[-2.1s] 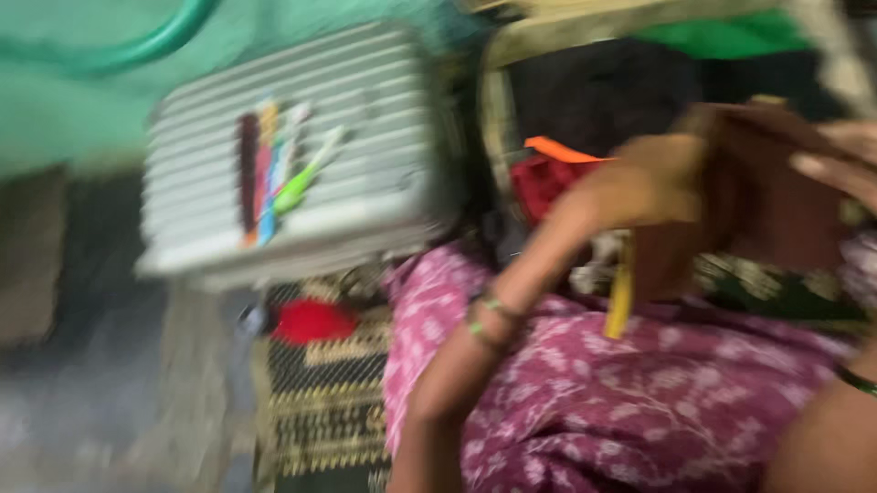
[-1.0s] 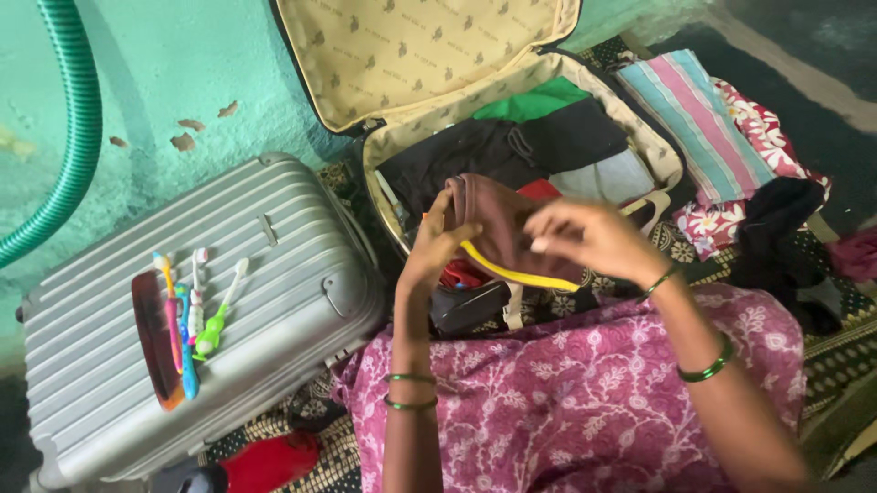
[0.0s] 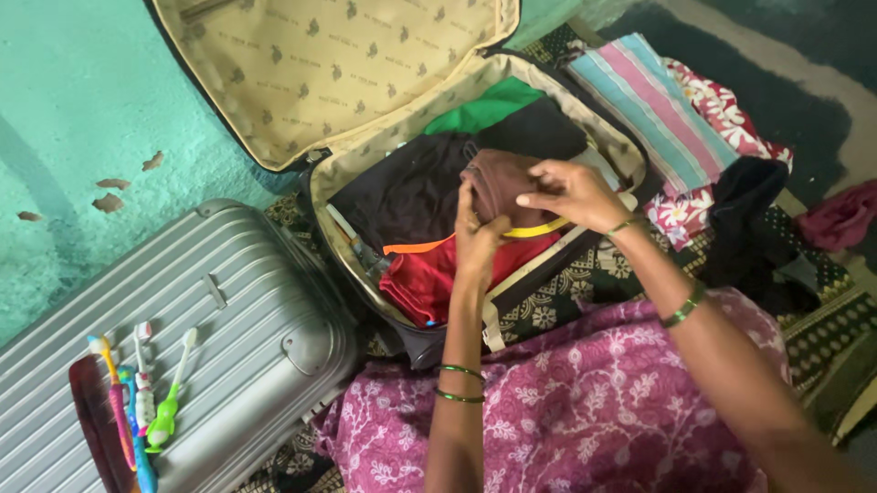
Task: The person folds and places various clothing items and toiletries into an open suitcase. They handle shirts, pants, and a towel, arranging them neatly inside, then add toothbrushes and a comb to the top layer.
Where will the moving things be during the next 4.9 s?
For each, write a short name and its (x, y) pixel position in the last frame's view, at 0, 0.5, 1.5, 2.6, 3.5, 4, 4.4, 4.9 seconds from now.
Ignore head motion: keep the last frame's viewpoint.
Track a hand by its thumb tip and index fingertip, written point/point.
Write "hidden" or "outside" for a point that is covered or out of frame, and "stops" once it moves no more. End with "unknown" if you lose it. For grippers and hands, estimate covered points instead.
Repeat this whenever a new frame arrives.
brown garment with yellow trim: (511, 189) (509, 201) (509, 205) (514, 214) (576, 176) (588, 166) (579, 181) (558, 190)
left hand: (506, 223)/(477, 174) (483, 235)/(461, 185) (481, 238)/(459, 190) (475, 239)/(460, 192) (512, 216)/(524, 205) (551, 212)/(511, 162) (549, 203)/(529, 175) (565, 235)/(528, 186)
right hand: (528, 200)/(534, 176) (562, 161)/(560, 149) (728, 260)/(738, 228) (699, 117)/(698, 110) (606, 157)/(624, 135) (616, 148)/(629, 112) (602, 172)/(608, 122) (570, 233)/(565, 149)

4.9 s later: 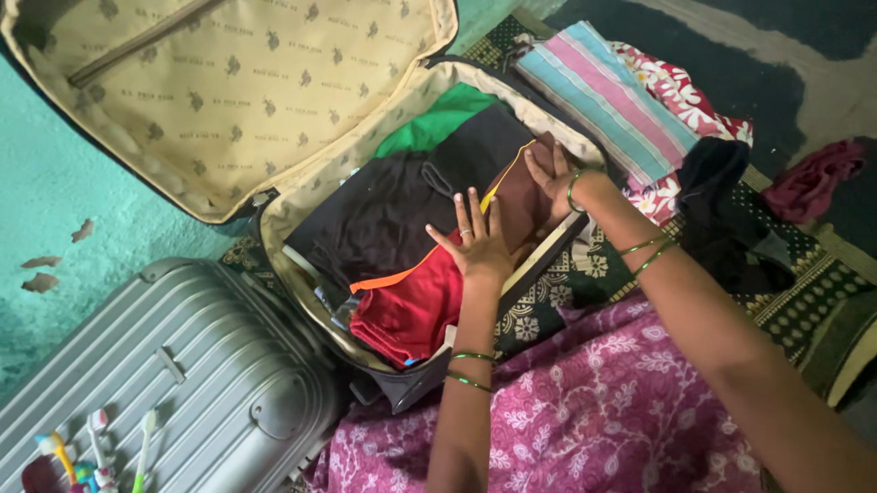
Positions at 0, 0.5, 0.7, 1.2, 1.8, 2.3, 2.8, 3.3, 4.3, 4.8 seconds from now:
brown garment with yellow trim: (523, 196) (525, 195) (543, 206) stops
small maroon-pink garment: (815, 181) (815, 181) (815, 181) (815, 181) (548, 180) (517, 191) (479, 205) (471, 225) (468, 166) (453, 185)
left hand: (535, 244)/(491, 196) (529, 228)/(476, 185) (527, 235)/(478, 191) (532, 234)/(487, 198) (466, 200)/(461, 185) (470, 211)/(456, 190) (425, 231)/(438, 220) (407, 249)/(409, 221) (412, 207)/(406, 171) (425, 238)/(424, 225)
right hand: (541, 239)/(526, 150) (542, 215)/(537, 152) (573, 162)/(577, 139) (804, 210)/(815, 201) (473, 229)/(469, 224) (387, 277)/(377, 279) (501, 177)/(499, 159) (522, 160)/(484, 164) (534, 165)/(513, 116) (518, 195)/(522, 175)

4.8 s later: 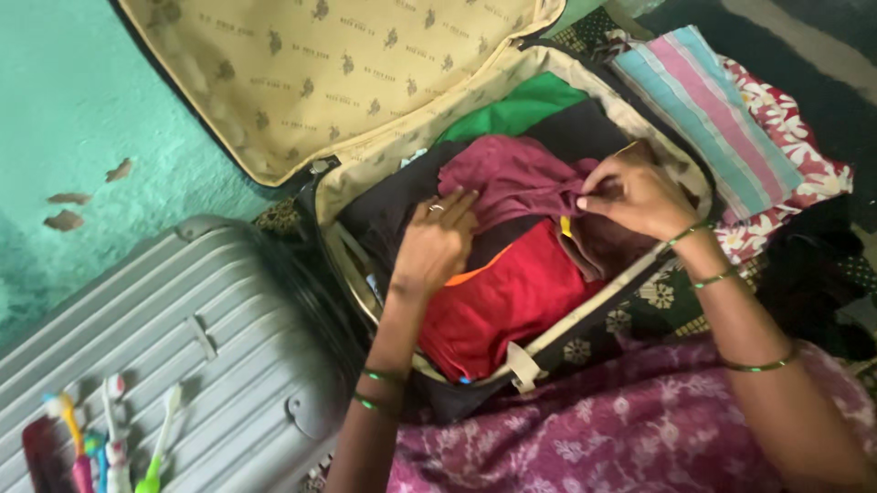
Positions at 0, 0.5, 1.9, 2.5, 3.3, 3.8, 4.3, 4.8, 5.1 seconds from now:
small maroon-pink garment: (514, 178) (526, 160) (533, 174) (535, 177) (529, 172) (486, 180) (515, 177) (518, 116) (511, 119)
left hand: (470, 233)/(471, 218) (487, 224)/(490, 208) (498, 231)/(462, 174) (500, 231)/(463, 174) (497, 231)/(486, 176) (495, 235)/(472, 201) (475, 207)/(445, 176) (490, 220)/(438, 171) (489, 225)/(437, 171)
right hand: (582, 201)/(590, 179) (614, 148)/(624, 131) (615, 181)/(631, 167) (617, 151)/(630, 145) (601, 142)/(610, 130) (492, 188)/(502, 175) (544, 165)/(554, 155) (567, 135)/(527, 114) (501, 130)/(521, 101)

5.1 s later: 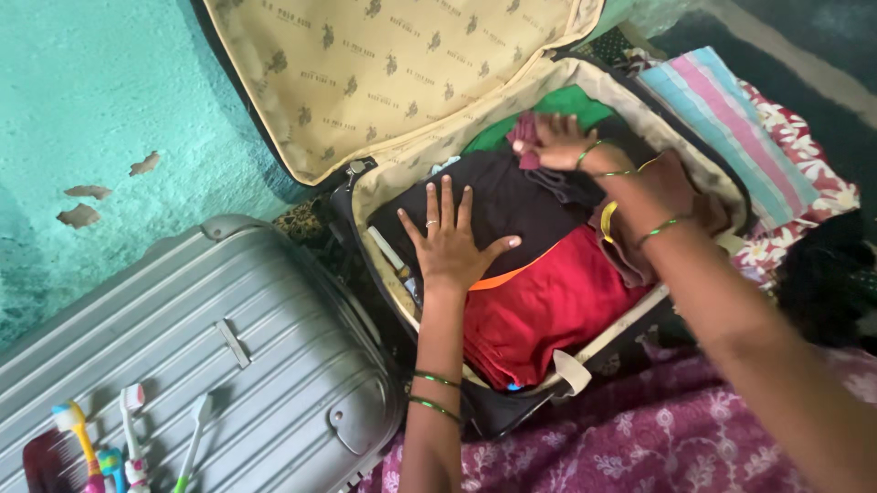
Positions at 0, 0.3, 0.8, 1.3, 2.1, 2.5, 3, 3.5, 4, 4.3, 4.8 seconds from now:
small maroon-pink garment: (532, 137) (532, 143) (559, 150) stops
blue and pink striped towel: (729, 134) (729, 134) (729, 134) (729, 134) (718, 123) (706, 121) (707, 112) (715, 113) (737, 158) stops
left hand: (519, 243)/(464, 187) (516, 245)/(462, 185) (536, 331)/(460, 240) (571, 317)/(523, 247) (569, 309)/(521, 251) unknown
right hand: (520, 147)/(537, 120) (516, 152)/(529, 124) (583, 265)/(587, 198) (567, 261)/(578, 207) (714, 182)/(726, 152) (710, 172)/(709, 149) (740, 180)/(747, 145) (738, 193)/(744, 152) (633, 174)/(622, 151) (494, 233)/(505, 170) (488, 249)/(498, 198)

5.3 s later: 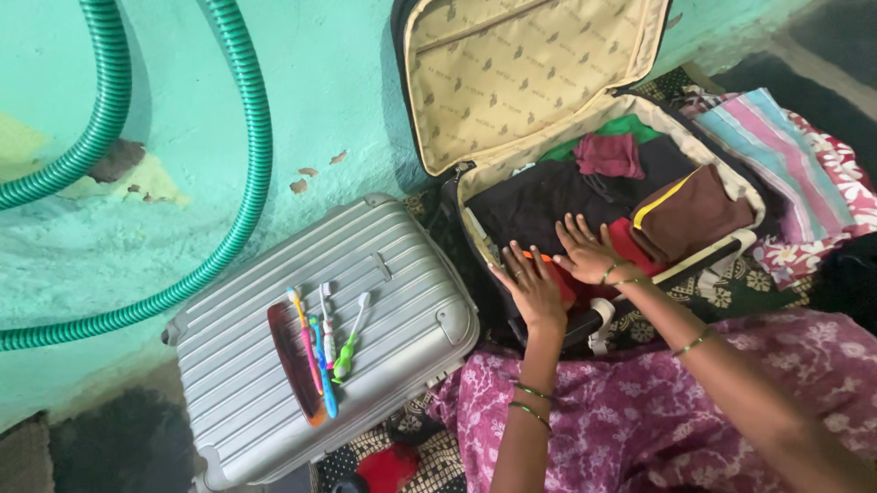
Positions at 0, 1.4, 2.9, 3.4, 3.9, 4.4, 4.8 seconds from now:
small maroon-pink garment: (608, 155) (608, 155) (581, 155) (579, 161) (583, 152) (592, 147) (592, 147)
left hand: (567, 298)/(532, 246) (580, 259)/(536, 219) (578, 260)/(532, 219) unknown
right hand: (556, 262)/(560, 225) (610, 216)/(608, 206) (564, 185)/(571, 158) (574, 150)/(589, 152) (579, 173)/(605, 141) (599, 250)/(621, 215) (617, 241)/(629, 215)

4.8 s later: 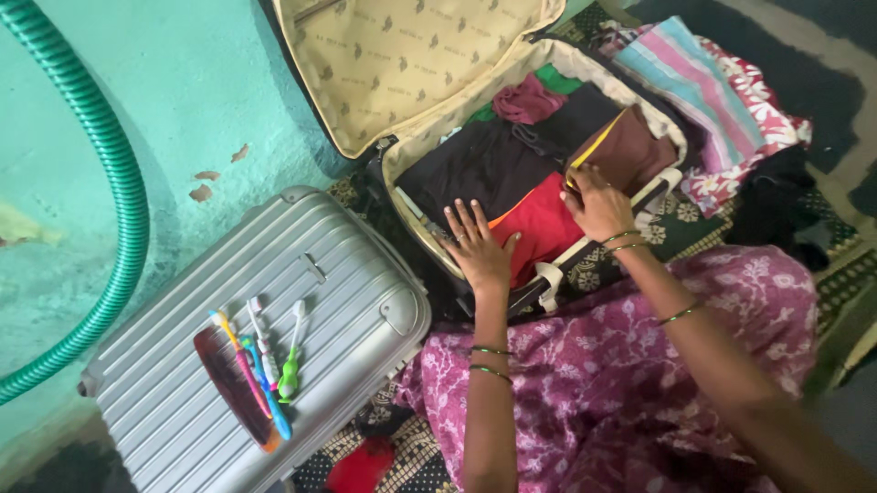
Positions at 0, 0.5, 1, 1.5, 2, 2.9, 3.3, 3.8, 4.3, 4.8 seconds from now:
blue and pink striped towel: (692, 89) (692, 89) (692, 89) (692, 89) (692, 89) (692, 89) (692, 89) (691, 75) (771, 42) (613, 210)
crumpled black cloth: (778, 205) (778, 205) (778, 205) (778, 205) (778, 205) (768, 194) (773, 180) (783, 195) stops
left hand: (518, 235)/(469, 201) (482, 231)/(476, 200) (534, 261)/(483, 207) (516, 253)/(454, 223) (514, 246)/(461, 220) (550, 221)/(510, 199) (551, 222)/(512, 199) (551, 222)/(514, 199) (558, 201)/(558, 191) (513, 205)/(523, 203)
right hand: (564, 193)/(573, 164) (598, 195)/(605, 145) (532, 236)/(555, 174) (471, 198)/(475, 155) (438, 209)/(433, 172) (710, 187)/(737, 167) (709, 208)/(756, 186) (681, 134)/(693, 101) (816, 21)/outside (689, 201)/(655, 196)

